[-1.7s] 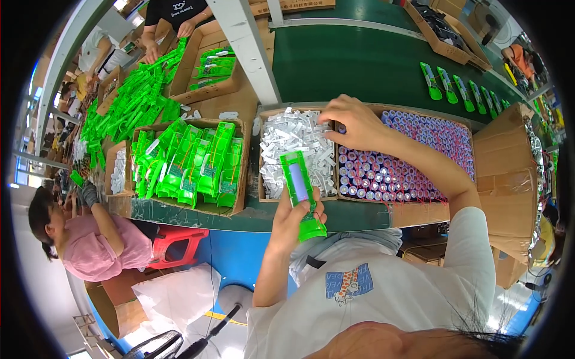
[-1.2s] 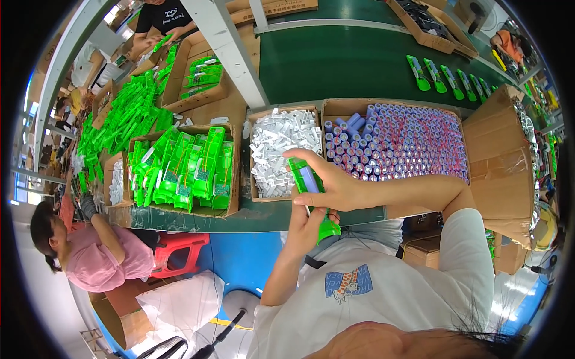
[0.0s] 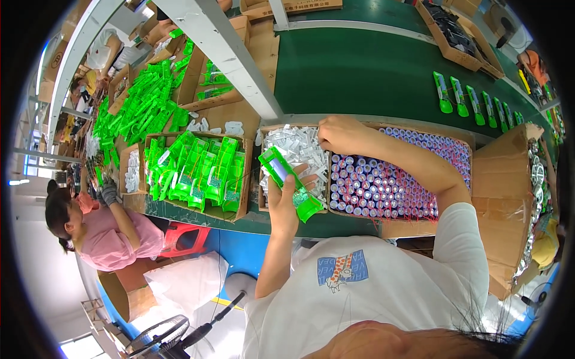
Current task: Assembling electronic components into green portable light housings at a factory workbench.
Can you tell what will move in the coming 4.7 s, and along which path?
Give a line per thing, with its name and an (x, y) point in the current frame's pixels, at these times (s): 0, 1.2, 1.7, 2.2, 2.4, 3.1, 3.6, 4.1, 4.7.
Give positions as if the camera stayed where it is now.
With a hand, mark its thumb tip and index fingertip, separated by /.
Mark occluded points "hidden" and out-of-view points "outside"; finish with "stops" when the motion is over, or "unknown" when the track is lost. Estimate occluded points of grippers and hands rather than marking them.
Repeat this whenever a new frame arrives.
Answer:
green light housing: (289, 183) (309, 179) (414, 82) (415, 103) stops
green light housing: hidden hidden (197, 171) (296, 184) (305, 185) (317, 199) (322, 200) (283, 205) (293, 203)
purple cylindrical battery: (281, 171) (308, 164) (412, 75) (412, 81) stops
purple cylindrical battery: hidden hidden hidden hidden hidden hidden (320, 185) (278, 193) (287, 188)
left hand: (289, 174)/(285, 163) (321, 180)/(319, 164) (217, 186)/(207, 170) (311, 191)/(302, 168) (310, 193)/(300, 167) (323, 203)/(323, 184) (330, 201)/(330, 186) (295, 210)/(290, 189) (295, 192)/(297, 183)
right hand: (324, 143)/(327, 141) (313, 144)/(327, 140) (403, 54)/(401, 51) (317, 181)/(314, 179) (314, 191)/(321, 189) (344, 169)/(346, 150) (340, 202)/(319, 198) (305, 158)/(296, 152) (296, 163)/(305, 161)

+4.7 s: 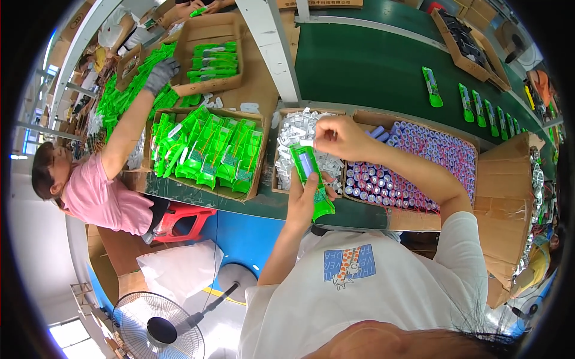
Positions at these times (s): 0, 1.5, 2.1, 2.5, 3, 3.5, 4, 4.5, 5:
green light housing: (311, 181) (417, 83) stops
green light housing: hidden (231, 151) (215, 152) (297, 163) (307, 156) (319, 164) (328, 171) (325, 180) (307, 178)
purple cylindrical battery: (306, 166) (417, 78) stops
purple cylindrical battery: hidden hidden hidden hidden hidden hidden hidden (324, 162) (304, 167)
left hand: (312, 172)/(313, 165) (246, 173)/(242, 152) (227, 158)/(213, 143) (285, 153)/(299, 140) (300, 159)/(310, 144) (317, 173)/(305, 145) (332, 178)/(325, 161) (332, 192)/(326, 169) (321, 197)/(311, 169)
right hand: (315, 145)/(323, 143) (347, 146)/(335, 135) (349, 158)/(343, 152) (326, 164)/(309, 164) (317, 167)/(316, 160) (320, 166)/(322, 160) (351, 145)/(353, 137) (331, 191)/(322, 186) (312, 183)/(299, 167)

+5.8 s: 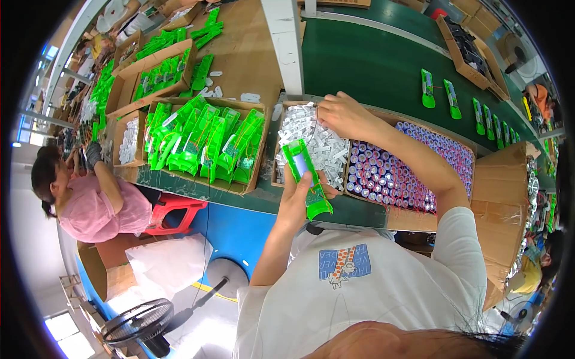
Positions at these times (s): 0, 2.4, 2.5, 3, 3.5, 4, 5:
green light housing: (306, 179) (388, 75) (398, 79) (407, 78) stops
green light housing: hidden (230, 115) (231, 110) (314, 147) (316, 160) (336, 182) (330, 177)
purple cylindrical battery: (302, 165) (387, 66) (398, 70) (407, 71) stops
purple cylindrical battery: hidden hidden hidden hidden hidden (339, 166) (329, 161)
left hand: (308, 171)/(306, 163) (235, 156)/(223, 143) (246, 145)/(231, 133) (322, 158)/(312, 137) (321, 174)/(313, 153) (340, 186)/(337, 165) (334, 169)/(331, 160)
right hand: (324, 125)/(324, 121) (385, 53)/(386, 56) (394, 57)/(398, 53) (340, 154)/(337, 152) (353, 147)/(356, 136) (352, 191)/(335, 181) (337, 146)/(335, 137)

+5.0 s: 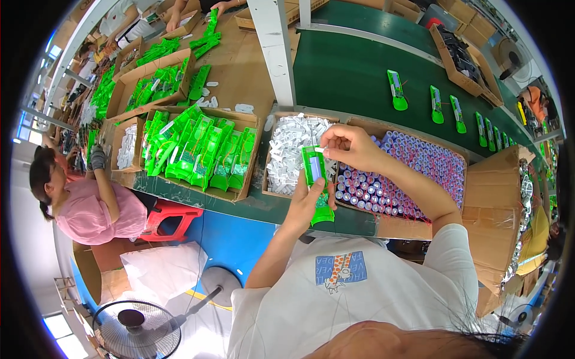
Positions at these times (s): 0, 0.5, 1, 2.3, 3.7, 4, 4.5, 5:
green light housing: (317, 184) (322, 174) (360, 118) (396, 88) stops
green light housing: hidden hidden hidden (307, 166) (325, 186) (323, 184) (312, 183) (311, 178)
purple cylindrical battery: (315, 169) (322, 161) (366, 104) (395, 83) stops
purple cylindrical battery: hidden hidden hidden hidden (336, 163) (324, 169) (312, 179) (313, 172)
left hand: (322, 178)/(320, 169) (328, 177)/(326, 162) (288, 170)/(294, 154) (312, 186)/(299, 154) (331, 191)/(329, 172) (329, 190)/(326, 167) (321, 194)/(318, 166) (326, 192)/(314, 163)
right hand: (326, 155)/(324, 146) (325, 150)/(339, 150) (368, 82)/(363, 79) (310, 181)/(310, 174) (341, 181)/(341, 173) (335, 196)/(333, 184) (329, 181)/(311, 175) (316, 177)/(327, 176)

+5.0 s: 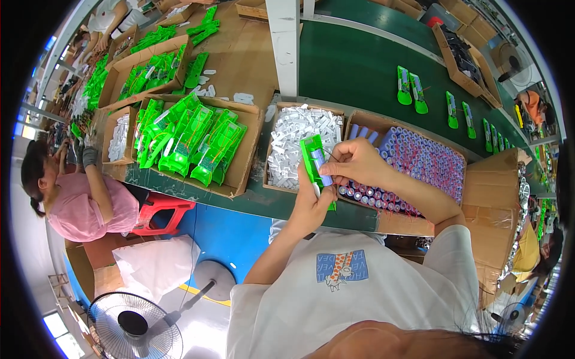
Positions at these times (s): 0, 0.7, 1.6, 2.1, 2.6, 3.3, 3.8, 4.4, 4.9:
green light housing: (318, 172) (280, 182) (280, 184) (307, 186) (337, 170) (384, 125) (416, 92) stops
green light housing: hidden hidden hidden hidden hidden (250, 135) (325, 164) (331, 182) (324, 175)
purple cylindrical battery: (322, 167) (273, 171) (272, 175) (304, 171) (338, 154) (384, 114) (416, 86) stops
purple cylindrical battery: hidden hidden hidden hidden hidden hidden hidden (364, 141) (330, 171)
small white plastic piece: hidden hidden (303, 156) (300, 150) (334, 135) hidden hidden hidden hidden
left hand: (330, 187)/(319, 157) (289, 180)/(277, 164) (279, 176)/(267, 160) (310, 176)/(304, 160) (346, 167)/(343, 146) (257, 149)/(249, 137) (318, 180)/(307, 156) (330, 189)/(326, 168) (331, 187)/(317, 158)
right hand: (321, 172)/(332, 171) (307, 144)/(305, 138) (307, 162)/(311, 157) (309, 153)/(306, 143) (340, 133)/(334, 131) (382, 72)/(377, 58) (322, 177)/(329, 175) (370, 141)/(367, 134) (327, 181)/(333, 171)

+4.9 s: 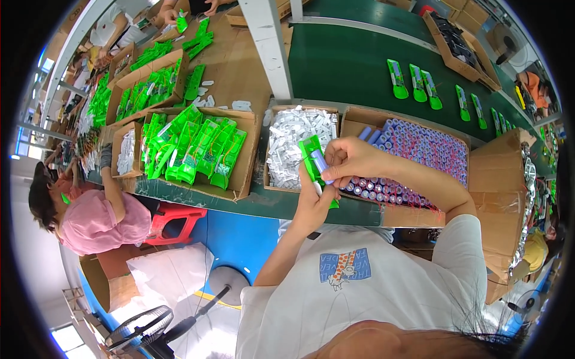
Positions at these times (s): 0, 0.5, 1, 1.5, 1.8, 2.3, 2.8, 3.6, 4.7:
green light housing: (318, 171) (281, 189) (267, 189) (277, 177) (274, 175) (302, 176) (359, 88) (398, 79) (398, 79)
purple cylindrical battery: (322, 167) (276, 182) (257, 181) (268, 169) (263, 166) (299, 162) (363, 74) (397, 73) (397, 73)
small white plastic piece: hidden hidden hidden (291, 162) (297, 159) (291, 144) hidden hidden hidden
left hand: (330, 183)/(315, 156) (294, 195)/(286, 182) (277, 180)/(267, 169) (292, 168)/(277, 159) (293, 165)/(271, 156) (308, 171)/(300, 154) (257, 164)/(252, 148) (308, 174)/(297, 148) (317, 185)/(297, 150)
right hand: (324, 178)/(330, 168) (285, 199)/(295, 178) (291, 153)/(290, 145) (300, 171)/(299, 161) (303, 165)/(304, 157) (299, 147)/(317, 147) (365, 59)/(358, 56) (310, 163)/(304, 157) (314, 186)/(310, 181)

